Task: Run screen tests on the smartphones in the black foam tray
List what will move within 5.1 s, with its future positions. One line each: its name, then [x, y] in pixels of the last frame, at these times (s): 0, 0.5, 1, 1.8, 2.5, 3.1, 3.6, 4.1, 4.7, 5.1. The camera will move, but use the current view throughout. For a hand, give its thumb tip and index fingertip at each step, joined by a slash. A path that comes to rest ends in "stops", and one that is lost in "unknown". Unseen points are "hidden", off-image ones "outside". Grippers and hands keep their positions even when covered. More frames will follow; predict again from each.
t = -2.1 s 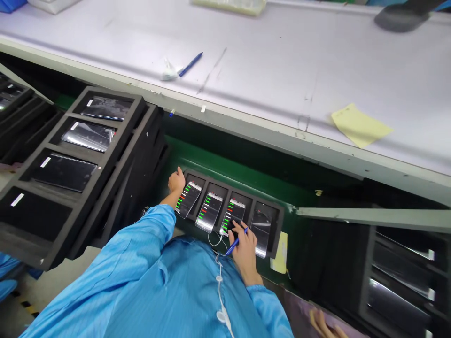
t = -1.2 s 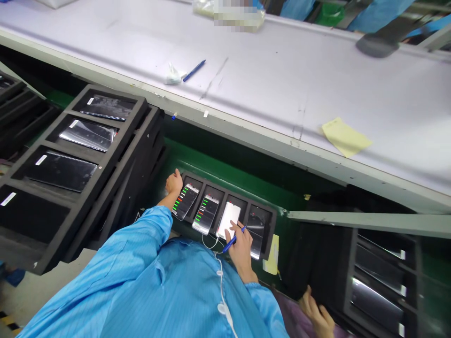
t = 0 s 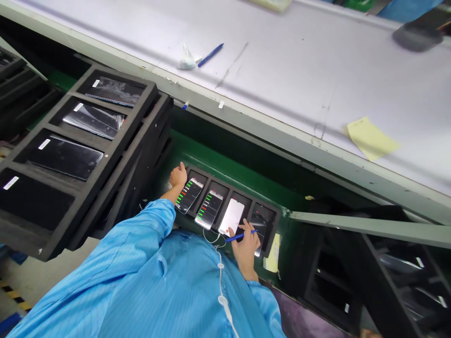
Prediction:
blue pen: [240, 236] [239, 236] [240, 236] [236, 235] [237, 235] [263, 240] [280, 243] [278, 243] [250, 242] [249, 242]
left hand: [181, 163]/[184, 172] [181, 163]/[184, 172] [181, 163]/[184, 172] [181, 163]/[184, 172] [181, 163]/[184, 172] [181, 164]/[184, 173] [180, 162]/[181, 171] [180, 160]/[179, 168] [180, 161]/[181, 168] [175, 170]/[180, 176]

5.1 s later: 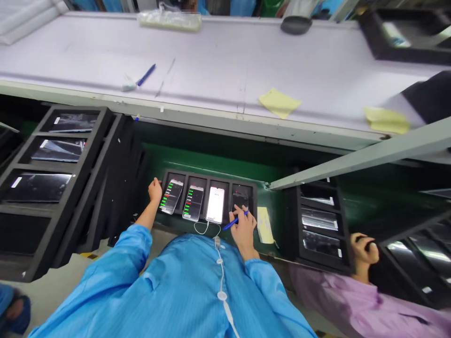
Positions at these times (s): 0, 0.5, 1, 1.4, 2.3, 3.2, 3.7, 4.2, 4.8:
blue pen: [235, 222] [236, 214] [228, 225] [229, 230] [231, 230] [233, 232] [253, 206] [249, 218] [240, 220]
white earphone cable: [216, 239] [218, 241] [224, 245] [228, 249] [231, 243] [236, 247] [235, 235] [238, 239] [243, 246]
left hand: [155, 179]/[162, 183] [203, 226]/[203, 229] [212, 221]/[211, 227] [211, 220]/[212, 227] [209, 220]/[211, 227] [208, 221]/[210, 228] [213, 226]/[211, 238] [227, 227]/[227, 233] [226, 228]/[222, 236]
right hand: [229, 214]/[228, 213] [229, 210]/[227, 209] [223, 220]/[218, 212] [223, 224]/[218, 216] [225, 224]/[219, 218] [226, 230]/[221, 228] [248, 204]/[245, 200] [245, 215]/[244, 215] [236, 215]/[237, 212]

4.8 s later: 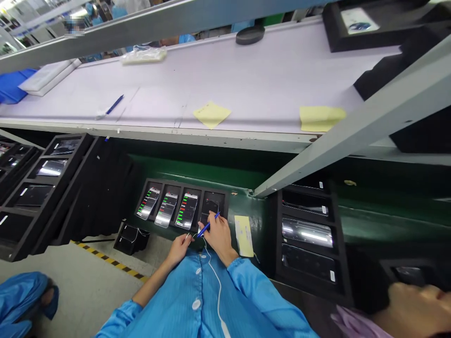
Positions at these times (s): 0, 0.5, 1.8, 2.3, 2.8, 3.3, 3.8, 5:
blue pen: [206, 227] [220, 226] [215, 213] [216, 215] [216, 210] [216, 210] [222, 229] [210, 237]
white earphone cable: [208, 253] [211, 250] [217, 255] [219, 257] [217, 254] [216, 252] [208, 256] [208, 256]
left hand: [193, 234]/[194, 243] [193, 235]/[195, 242] [206, 239]/[208, 248] [207, 238]/[210, 246] [204, 237]/[207, 246] [207, 240]/[203, 246] [182, 238]/[180, 244] [160, 247]/[152, 254]
right hand: [201, 222]/[204, 219] [214, 223]/[215, 217] [211, 209]/[209, 201] [208, 216]/[208, 204] [212, 211]/[210, 205] [211, 209]/[213, 208] [218, 224]/[216, 221] [205, 232]/[207, 232]

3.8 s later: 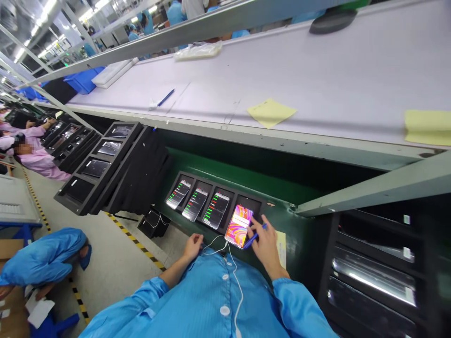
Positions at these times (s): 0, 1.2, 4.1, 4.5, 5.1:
blue pen: [254, 238] [239, 242] [240, 304] [192, 246] [175, 218]
left hand: [207, 234]/[203, 240] [182, 238]/[175, 241] [169, 246]/[166, 254] [167, 204]/[170, 207] [171, 199]/[174, 201]
right hand: [250, 231]/[247, 228] [234, 235]/[235, 236] [235, 277]/[237, 273] [185, 230]/[191, 232] [172, 209]/[175, 213]

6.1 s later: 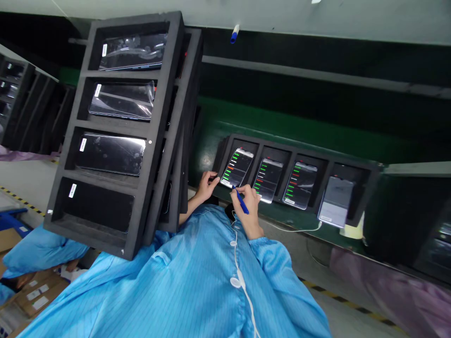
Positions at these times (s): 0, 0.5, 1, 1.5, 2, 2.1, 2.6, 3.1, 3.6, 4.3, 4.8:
blue pen: [241, 201] [242, 202] [242, 201] [243, 201] [265, 212] [273, 215] [282, 219] [278, 217] [277, 216] [278, 215] [311, 227]
right hand: [233, 191]/[236, 193] [234, 192]/[237, 194] [236, 192]/[237, 194] [236, 191]/[239, 194] [255, 198]/[256, 198] [263, 201]/[264, 201] [267, 205]/[269, 206] [266, 204]/[266, 205] [266, 203]/[265, 204] [267, 204]/[267, 204] [298, 212]/[298, 212]

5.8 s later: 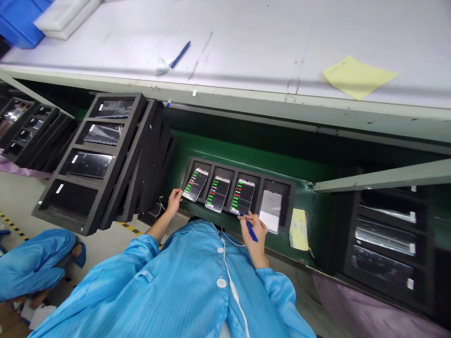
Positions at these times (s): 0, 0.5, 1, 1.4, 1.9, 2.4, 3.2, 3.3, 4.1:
blue pen: [250, 229] [250, 229] [249, 228] [253, 231] [280, 236] [284, 230] [282, 225] [281, 224] [282, 232]
right hand: [242, 218]/[243, 221] [241, 219]/[242, 220] [242, 217]/[243, 220] [248, 217]/[247, 220] [266, 226]/[274, 222] [275, 222]/[277, 220] [270, 222]/[275, 217] [272, 219]/[275, 215] [269, 226]/[274, 223]

